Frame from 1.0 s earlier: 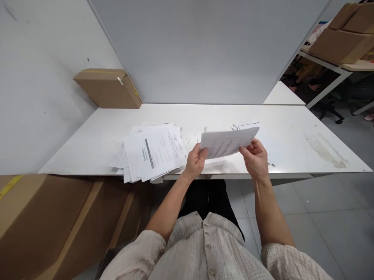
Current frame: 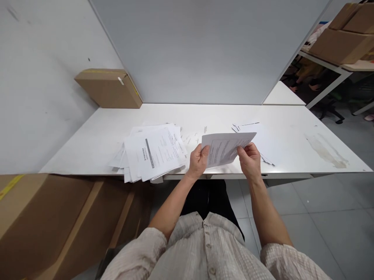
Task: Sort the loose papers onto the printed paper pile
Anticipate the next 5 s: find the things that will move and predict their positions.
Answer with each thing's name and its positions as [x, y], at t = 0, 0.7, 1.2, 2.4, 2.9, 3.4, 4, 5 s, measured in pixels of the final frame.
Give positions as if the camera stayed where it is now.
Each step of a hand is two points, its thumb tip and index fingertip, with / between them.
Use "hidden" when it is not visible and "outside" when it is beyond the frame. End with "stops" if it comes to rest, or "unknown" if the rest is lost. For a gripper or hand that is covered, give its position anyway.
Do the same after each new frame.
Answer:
printed text document: [226, 148] [224, 148] [239, 174] [207, 155] [154, 152] stops
printed form with thick dark stripe: [263, 142] [263, 142] [263, 142] [263, 142] [263, 142] [253, 136] [252, 140] [215, 158]
left hand: [209, 148]/[212, 145] [209, 148]/[211, 144] [206, 156]/[208, 149] unknown
right hand: [238, 148]/[239, 145] [237, 149]/[239, 146] [248, 175]/[248, 174] [222, 152]/[222, 152] [202, 139]/[204, 138] [250, 142]/[249, 144] [262, 140]/[259, 141] [253, 139]/[251, 140]

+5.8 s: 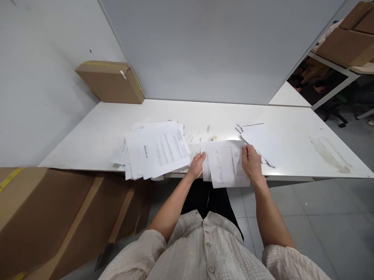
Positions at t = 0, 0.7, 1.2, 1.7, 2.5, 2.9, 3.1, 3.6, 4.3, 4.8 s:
form with table and handwriting: [228, 166] [224, 157] [229, 149] [240, 162] [228, 173] [240, 158] [192, 151] [158, 150] stops
printed form with thin gray stripe: [261, 140] [261, 140] [261, 140] [261, 140] [261, 140] [261, 140] [261, 140] [261, 140] [254, 141] [224, 162]
right hand: [243, 148]/[242, 151] [238, 154]/[237, 150] [238, 153]/[237, 146] [251, 159]/[250, 157] [237, 168]/[236, 168] [250, 155]/[250, 153] [206, 140]/[206, 140] [226, 136]/[228, 133] [262, 144]/[259, 145] [253, 144]/[254, 142]

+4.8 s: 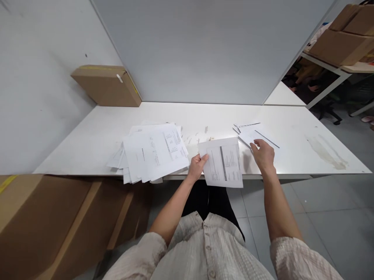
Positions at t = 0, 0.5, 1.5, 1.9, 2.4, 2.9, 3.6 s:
blank white sheet: hidden [252, 139] [218, 161] [234, 148] [225, 154] [225, 150] [233, 182]
left hand: [209, 155]/[211, 155] [208, 154]/[210, 152] [204, 153]/[209, 155] [212, 150]/[215, 148] [210, 152]/[211, 154] [210, 150]/[206, 158] [204, 156]/[212, 149]
right hand: [250, 144]/[251, 142] [259, 139]/[255, 140] [231, 152]/[234, 148] [246, 150]/[247, 148] [238, 152]/[238, 149] [237, 152]/[235, 148] [243, 177]/[243, 178]

